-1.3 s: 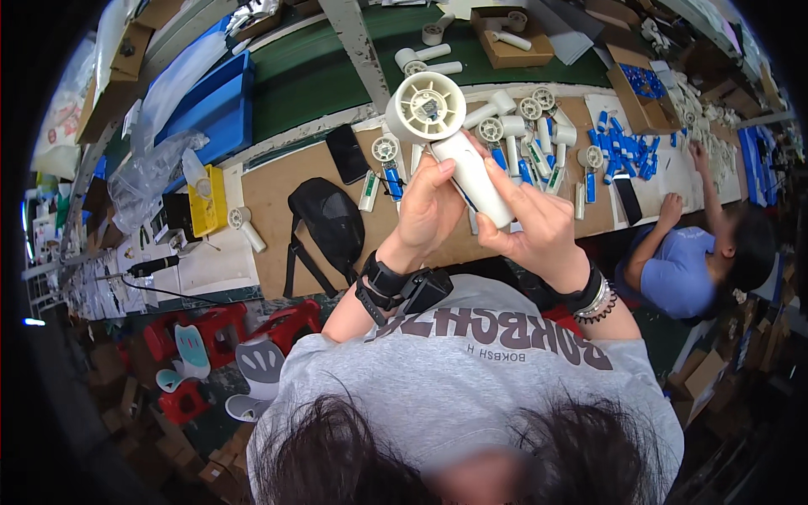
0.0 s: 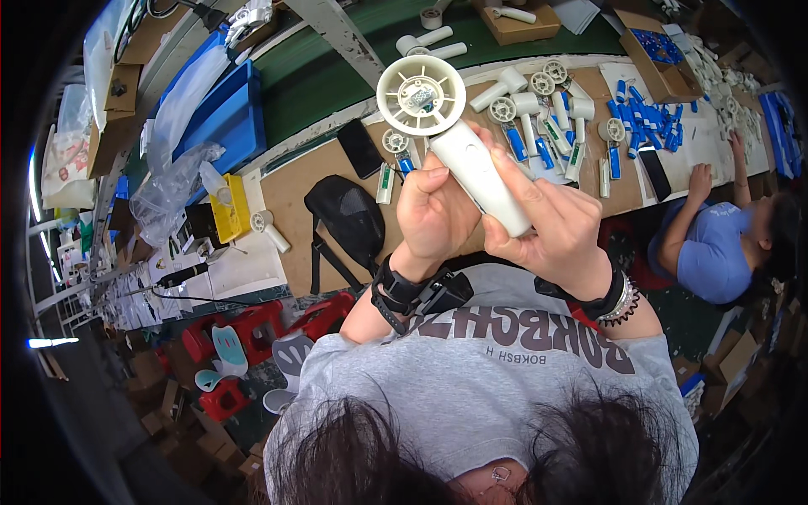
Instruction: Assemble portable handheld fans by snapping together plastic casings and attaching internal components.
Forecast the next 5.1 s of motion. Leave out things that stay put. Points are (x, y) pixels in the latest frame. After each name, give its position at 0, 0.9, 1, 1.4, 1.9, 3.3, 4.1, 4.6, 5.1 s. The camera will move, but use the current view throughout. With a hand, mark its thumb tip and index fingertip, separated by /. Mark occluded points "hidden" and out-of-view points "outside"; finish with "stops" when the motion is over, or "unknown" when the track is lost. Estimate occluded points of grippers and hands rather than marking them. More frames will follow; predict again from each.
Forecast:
white handheld fan: (452, 141) (455, 135) (456, 138) (464, 140) (493, 172) (480, 233) (508, 221) (510, 219) (510, 209)
left hand: (432, 170)/(475, 128) (432, 154)/(487, 139) (432, 152)/(489, 140) (443, 153)/(503, 136) (450, 180)/(452, 136) (472, 250)/(456, 170) (487, 255)/(488, 160) (489, 252)/(491, 160) (503, 242)/(492, 164)
right hand: (496, 213)/(502, 153) (490, 206)/(499, 145) (494, 206)/(503, 148) (487, 208)/(500, 144) (524, 226)/(523, 148) (553, 276)/(543, 203) (579, 271)/(556, 195) (583, 267)/(555, 194) (578, 253)/(551, 192)

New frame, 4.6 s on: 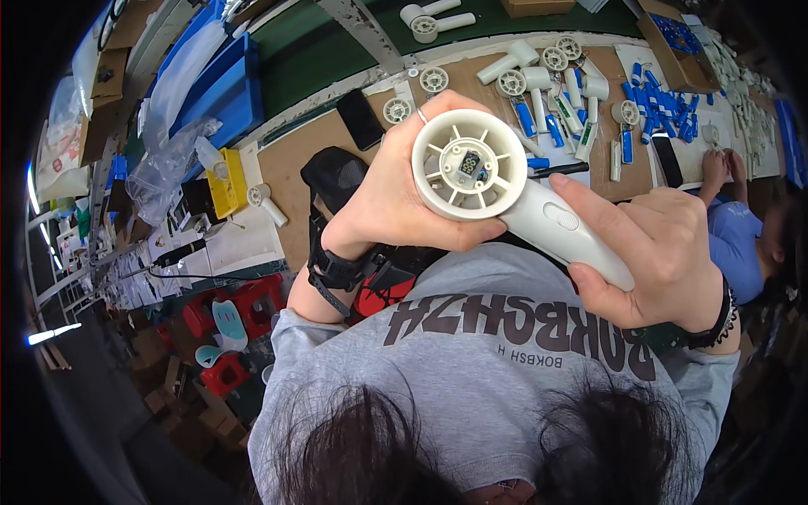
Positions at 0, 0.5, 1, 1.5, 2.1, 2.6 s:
white handheld fan: (519, 202) (519, 191) (519, 179) (520, 173) (540, 244) (529, 309)
left hand: (494, 238)/(500, 135) (510, 227)/(501, 139) (514, 193)/(498, 134) (519, 185)/(506, 138) (516, 272)/(505, 176) (516, 315)/(503, 297)
right hand: (597, 261)/(572, 178) (592, 245)/(566, 174) (588, 230)/(560, 169) (582, 223)/(554, 169) (595, 258)/(570, 199) (596, 318)/(594, 285)

